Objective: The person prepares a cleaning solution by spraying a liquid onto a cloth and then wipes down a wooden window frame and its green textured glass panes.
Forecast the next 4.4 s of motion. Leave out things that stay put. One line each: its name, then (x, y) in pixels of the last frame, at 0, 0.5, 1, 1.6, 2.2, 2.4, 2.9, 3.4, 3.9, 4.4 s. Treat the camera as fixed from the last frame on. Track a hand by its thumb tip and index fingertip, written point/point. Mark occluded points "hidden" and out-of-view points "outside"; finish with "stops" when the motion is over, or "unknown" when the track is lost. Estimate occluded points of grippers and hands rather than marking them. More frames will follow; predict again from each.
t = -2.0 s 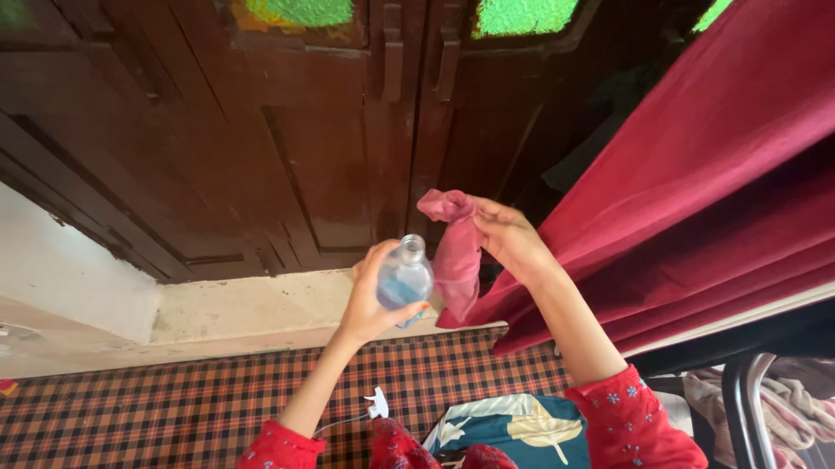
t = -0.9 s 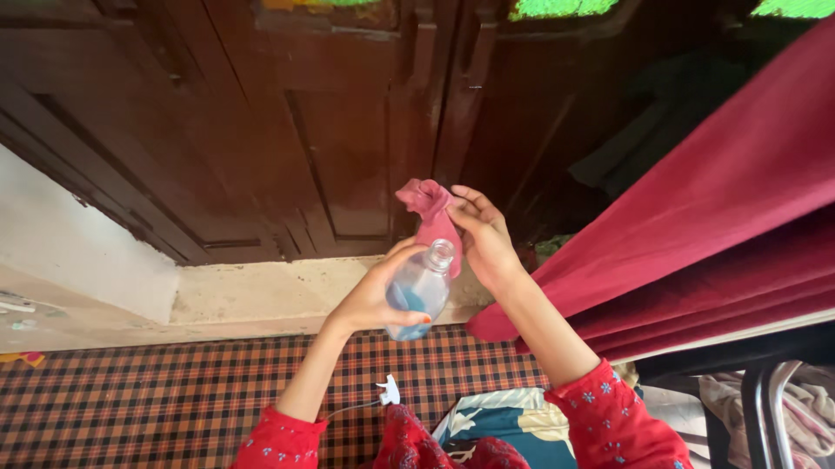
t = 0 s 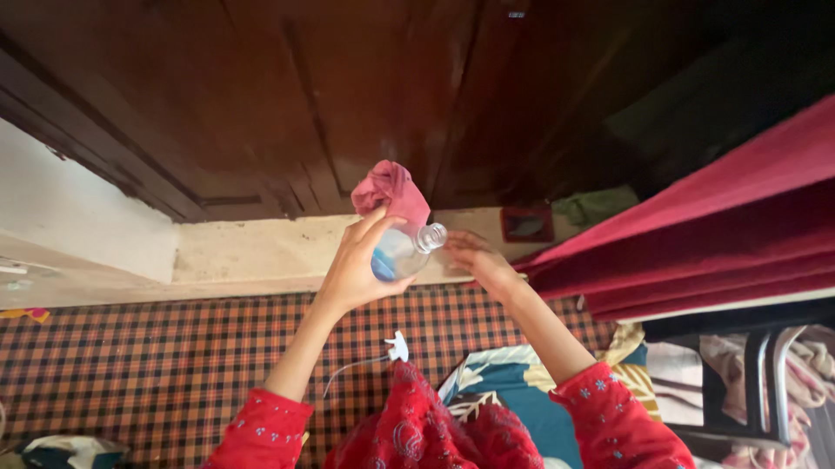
pink cloth: (391, 194) (358, 231) (322, 293) (319, 301) (324, 290) (323, 281) (283, 255) (261, 225) (257, 196) (267, 160)
clear plastic bottle with blue liquid: (402, 253) (371, 281) (336, 331) (331, 336) (336, 324) (335, 317) (300, 293) (281, 267) (285, 241) (291, 207)
white trigger spray head with tube: (397, 347) (397, 347) (397, 347) (397, 345) (415, 325) (448, 300) (450, 231) (327, 196) (242, 171) (255, 127)
left hand: (409, 279)/(400, 221) (380, 304)/(367, 254) (352, 348)/(338, 310) (342, 351)/(327, 315) (346, 339)/(332, 305) (347, 332)/(331, 295) (316, 309)/(290, 270) (300, 287)/(275, 244) (305, 261)/(274, 215) (310, 230)/(287, 181)
right hand: (456, 252)/(446, 236) (434, 304)/(429, 296) (401, 348)/(406, 341) (404, 354)/(418, 344) (420, 344)/(424, 328) (456, 320)/(459, 305) (466, 257)/(472, 238) (372, 225)/(371, 197) (297, 194)/(283, 178) (310, 154)/(287, 142)

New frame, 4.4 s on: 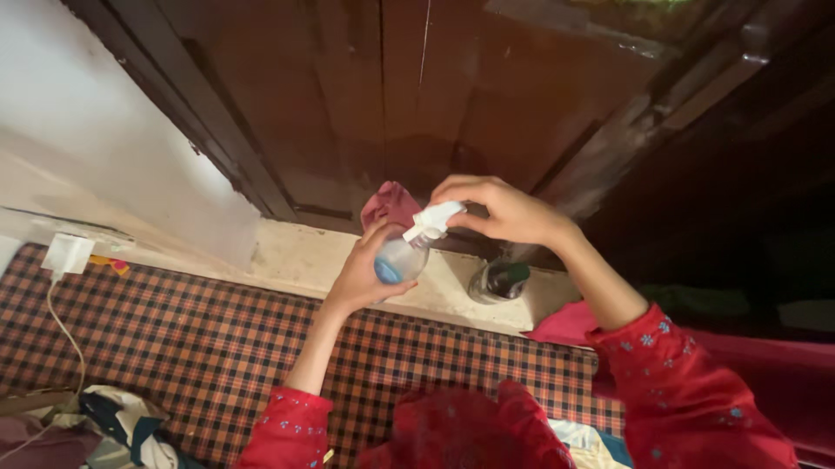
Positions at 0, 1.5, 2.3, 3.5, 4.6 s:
clear plastic bottle with blue liquid: (401, 258) (379, 251) (397, 249) (395, 257) (400, 258)
white trigger spray head with tube: (434, 219) (402, 211) (425, 215) (421, 221) (434, 224)
left hand: (414, 285)/(403, 231) (393, 278)/(391, 225) (408, 277)/(403, 223) (407, 284)/(405, 232) (415, 284)/(407, 232)
right hand: (450, 227)/(431, 209) (416, 234)/(416, 183) (439, 218)/(450, 171) (449, 238)/(418, 217) (425, 244)/(437, 212)

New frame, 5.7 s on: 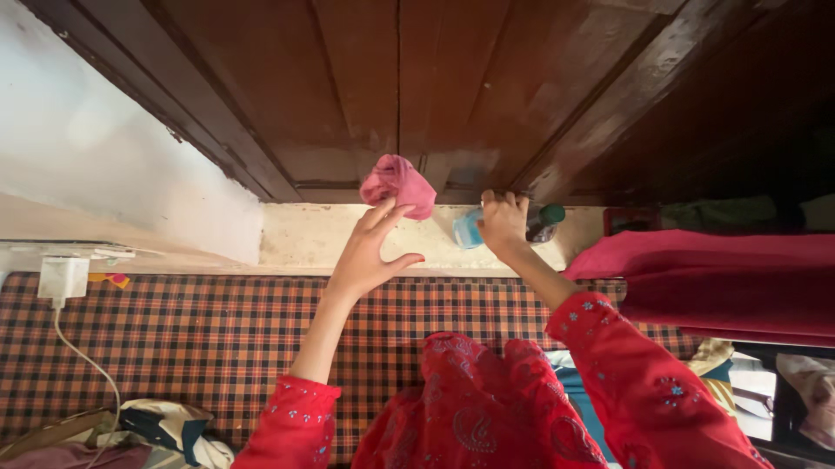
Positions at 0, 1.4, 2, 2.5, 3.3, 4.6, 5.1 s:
pink cloth: (398, 186) outside hidden hidden hidden hidden hidden
clear plastic bottle with blue liquid: (470, 229) (520, 263) hidden hidden hidden hidden hidden
left hand: (422, 260)/(409, 205) (514, 191)/(535, 115) unknown
right hand: (479, 222)/(486, 200) outside unknown

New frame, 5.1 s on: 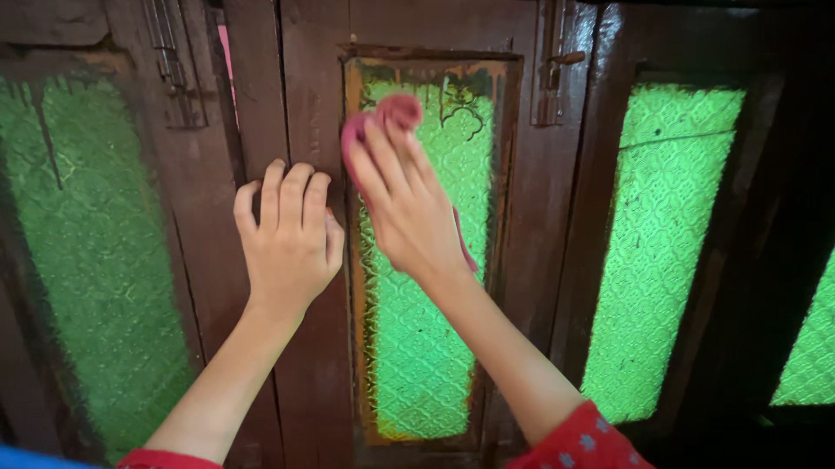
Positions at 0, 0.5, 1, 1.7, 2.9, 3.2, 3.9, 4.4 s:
pink cloth: (385, 146) (390, 325) (413, 99) (430, 103) (468, 101) (436, 111) (467, 114) (391, 102)
left hand: (324, 210)/(319, 174) (328, 215)/(323, 175) (332, 214)/(324, 159) stops
right hand: (372, 195)/(360, 135) (407, 367)/(371, 336) (390, 139)/(397, 92) (414, 151)/(405, 111) (435, 134)/(471, 90) (395, 163)/(414, 115) (419, 153)/(459, 102) (358, 158)/(370, 99)

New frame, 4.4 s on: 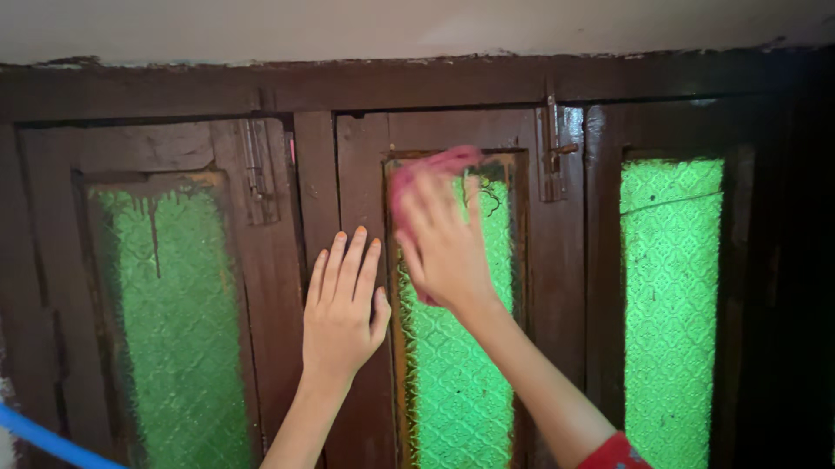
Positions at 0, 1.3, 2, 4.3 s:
pink cloth: (424, 189) (416, 287) (483, 231) hidden
left hand: (376, 287)/(371, 240) (376, 289)/(372, 243) (388, 333)/(372, 280) (384, 444)/(375, 397)
right hand: (398, 235)/(407, 188) (404, 352)/(405, 304) (458, 282)/(474, 237) unknown

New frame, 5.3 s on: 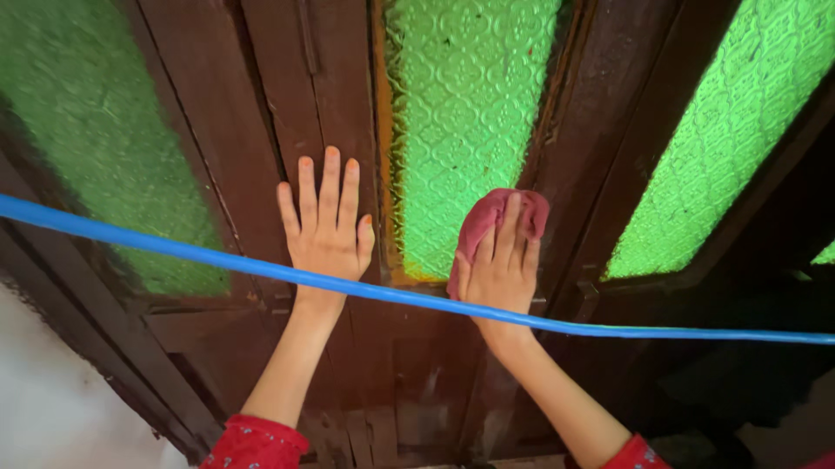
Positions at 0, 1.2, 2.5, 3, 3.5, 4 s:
pink cloth: (498, 231) (390, 271) outside outside outside outside
left hand: (365, 213)/(350, 164) (197, 278)/(168, 228) outside outside outside outside
right hand: (457, 258)/(493, 221) (384, 300)/(375, 273) outside outside outside outside

